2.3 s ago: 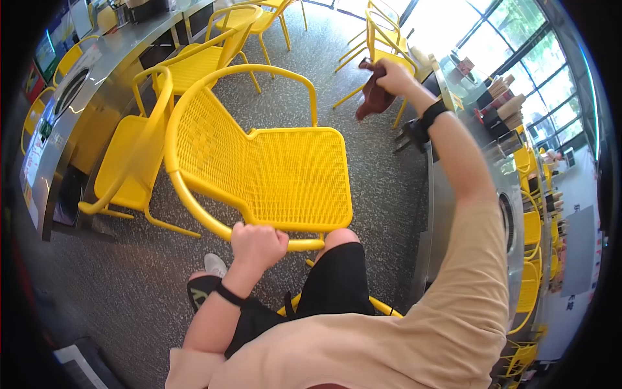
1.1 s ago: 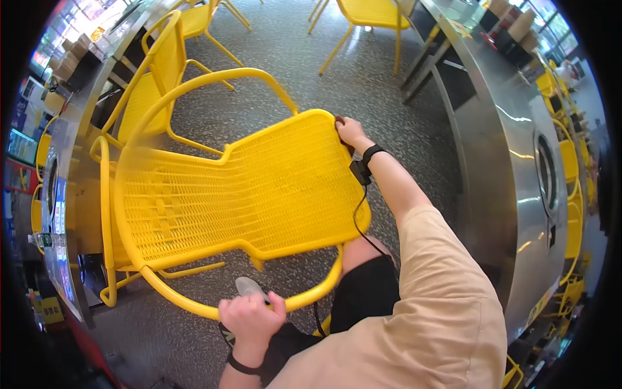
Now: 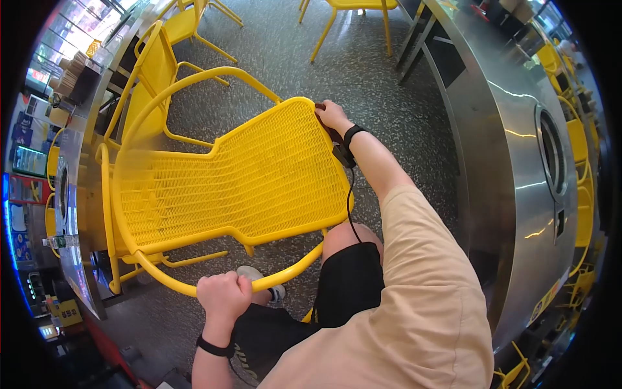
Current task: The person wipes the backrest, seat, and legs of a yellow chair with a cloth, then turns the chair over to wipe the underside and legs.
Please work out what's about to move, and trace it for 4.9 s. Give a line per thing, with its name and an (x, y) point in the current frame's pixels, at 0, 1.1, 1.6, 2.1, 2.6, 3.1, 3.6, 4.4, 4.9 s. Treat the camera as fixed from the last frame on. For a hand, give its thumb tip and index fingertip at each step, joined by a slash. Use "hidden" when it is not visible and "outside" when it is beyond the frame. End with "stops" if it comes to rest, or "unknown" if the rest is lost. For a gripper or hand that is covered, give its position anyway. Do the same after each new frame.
brown cloth: (324, 117) (332, 135) (328, 128) (330, 132) (331, 133) (329, 130) (329, 132) (327, 125) (342, 157)
yellow woven armchair: (233, 187) (227, 182) (228, 181) (226, 181) (226, 179) (226, 180) (226, 180) (225, 180) (214, 197)
right hand: (316, 109)/(321, 107) (323, 119)/(326, 120) (319, 115)/(323, 115) (321, 120)/(325, 117) (321, 120)/(325, 119) (320, 118)/(324, 118) (321, 125)/(328, 125) (320, 112)/(325, 113) (332, 146)/(340, 145)

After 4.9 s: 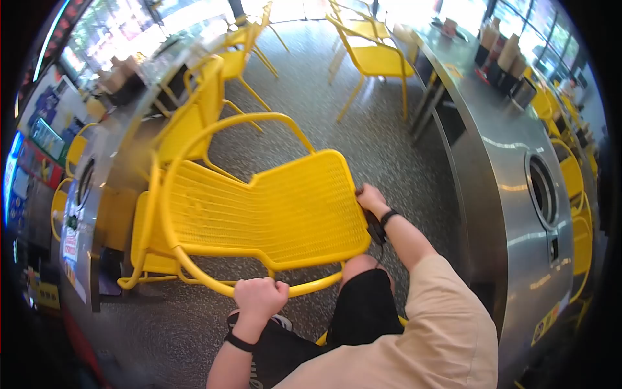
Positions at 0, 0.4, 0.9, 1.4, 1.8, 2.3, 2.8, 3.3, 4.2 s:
brown cloth: (363, 202) (368, 220) (275, 261) (285, 310) (331, 305) (410, 274) (470, 300) (390, 301) (316, 355)
yellow woven armchair: (267, 214) (248, 249) (246, 273) (246, 276) (245, 276) (256, 266) (264, 259) (262, 261) (253, 288)
left hand: (278, 283)/(268, 291) (279, 286)/(268, 292) (282, 288)/(271, 290) (283, 289)/(270, 292) (280, 289)/(269, 292) (281, 286)/(270, 288) (282, 285)/(269, 288) (281, 286)/(268, 285) (323, 360)/(322, 347)
right hand: (356, 193)/(362, 193) (359, 208)/(366, 197) (287, 275)/(274, 253) (300, 311)/(286, 303) (347, 302)/(344, 295) (421, 266)/(429, 260) (434, 273)/(442, 268) (379, 318)/(373, 314) (341, 360)/(321, 366)

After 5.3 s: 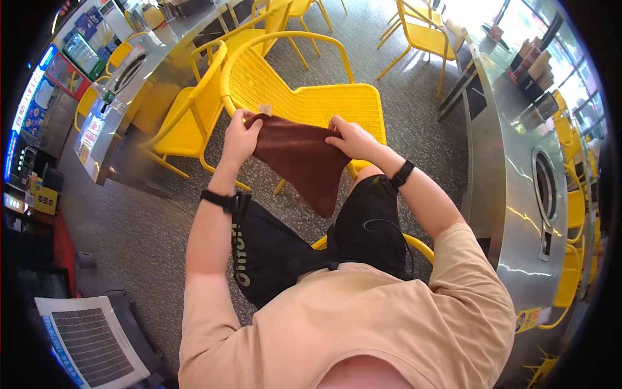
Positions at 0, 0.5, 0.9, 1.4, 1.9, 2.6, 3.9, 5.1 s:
brown cloth: (301, 156) (312, 150) (318, 152) (279, 145) (300, 156) (313, 162) (367, 155) (424, 201)
yellow woven armchair: (299, 105) (301, 103) (301, 105) (303, 108) (300, 108) (297, 106) (352, 85) (405, 115)
left hand: (259, 120)/(252, 117) (277, 118)/(267, 97) (285, 141)/(280, 138) (260, 119)/(253, 118) (263, 115)/(252, 125) (263, 114)/(252, 123) (313, 128)/(292, 124) (406, 166)/(382, 144)
right hand: (329, 140)/(332, 129) (329, 131)/(335, 123) (329, 129)/(337, 122) (272, 155)/(286, 146) (303, 166)/(316, 156) (315, 165)/(326, 159) (366, 154)/(371, 154) (430, 186)/(424, 182)

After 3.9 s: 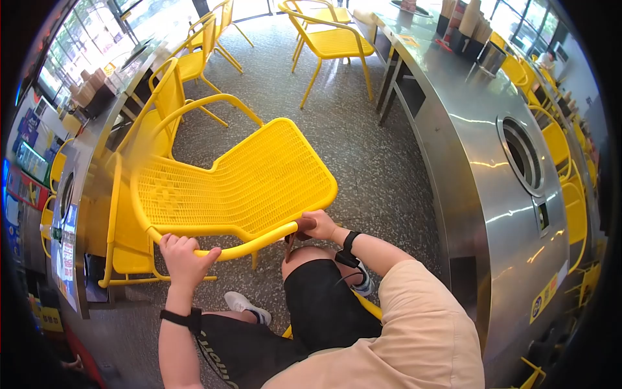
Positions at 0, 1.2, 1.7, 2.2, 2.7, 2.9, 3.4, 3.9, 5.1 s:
brown cloth: (301, 230) (386, 245) (378, 254) (336, 264) (322, 263) (317, 255) (355, 232) (371, 214) (373, 211)
yellow woven armchair: (231, 190) (317, 176) (323, 183) (311, 183) (314, 187) (314, 182) (311, 173) (298, 172) (294, 180)
left hand: (218, 250)/(196, 254) (334, 263)/(296, 245) (337, 268)/(303, 244) (321, 259)/(311, 236) (304, 258)/(284, 230) (292, 243)/(275, 222) (320, 251)/(303, 232) (236, 239)/(216, 207) (255, 217)/(243, 206)
right hand: (299, 229)/(305, 225) (387, 227)/(379, 225) (381, 250)/(389, 246) (320, 249)/(325, 240) (315, 257)/(323, 244) (321, 255)/(332, 245) (372, 236)/(379, 226) (375, 217)/(377, 206) (380, 210)/(385, 201)

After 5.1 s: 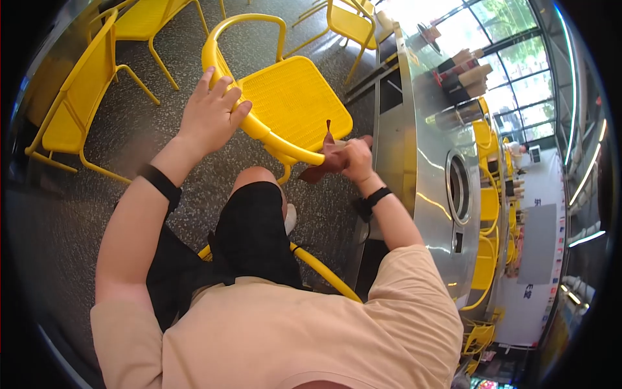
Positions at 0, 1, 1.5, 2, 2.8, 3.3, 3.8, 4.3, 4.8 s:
brown cloth: (328, 159) (319, 157) (341, 160) (346, 191) (422, 160) (464, 180) (576, 152) outside (82, 109)
yellow woven armchair: (272, 102) (278, 98) (279, 98) (313, 125) stops
yellow woven armchair: (76, 102) (76, 102) (76, 102) (76, 102) (76, 102) (76, 102) (74, 101) (70, 137) (80, 188)
left hand: (245, 104)/(235, 92) (250, 109)/(237, 93) (255, 109)/(241, 87) (181, 101)/(167, 87) unknown
right hand: (335, 161)/(344, 154) (322, 162)/(333, 156) (347, 162)/(355, 157) (344, 191)/(356, 193) (474, 151)/(459, 145) (533, 154)/(523, 150) unknown

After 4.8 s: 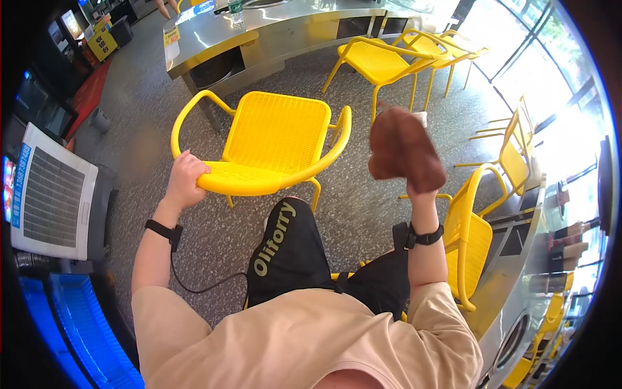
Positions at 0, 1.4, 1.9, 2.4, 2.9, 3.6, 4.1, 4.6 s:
brown cloth: (403, 149) (301, 180) (301, 193) (364, 167) (344, 182) (368, 169) (359, 178) (363, 173)
yellow woven armchair: (267, 151) (263, 150) (283, 151) (277, 151) (274, 148) (277, 152) (277, 143) (281, 139)
left hand: (206, 180)/(205, 173) (237, 178)/(225, 178) (299, 205)/(275, 198) (300, 207)/(273, 196) (296, 207)/(270, 194) (287, 203)/(272, 195) (284, 201)/(269, 193) (272, 187)/(258, 178)
right hand: (402, 145)/(404, 120) (305, 172)/(310, 174) (297, 201)/(313, 197) (370, 157)/(367, 159) (343, 172)/(343, 178) (380, 155)/(369, 161) (377, 158)/(362, 163) (376, 160)/(363, 161)

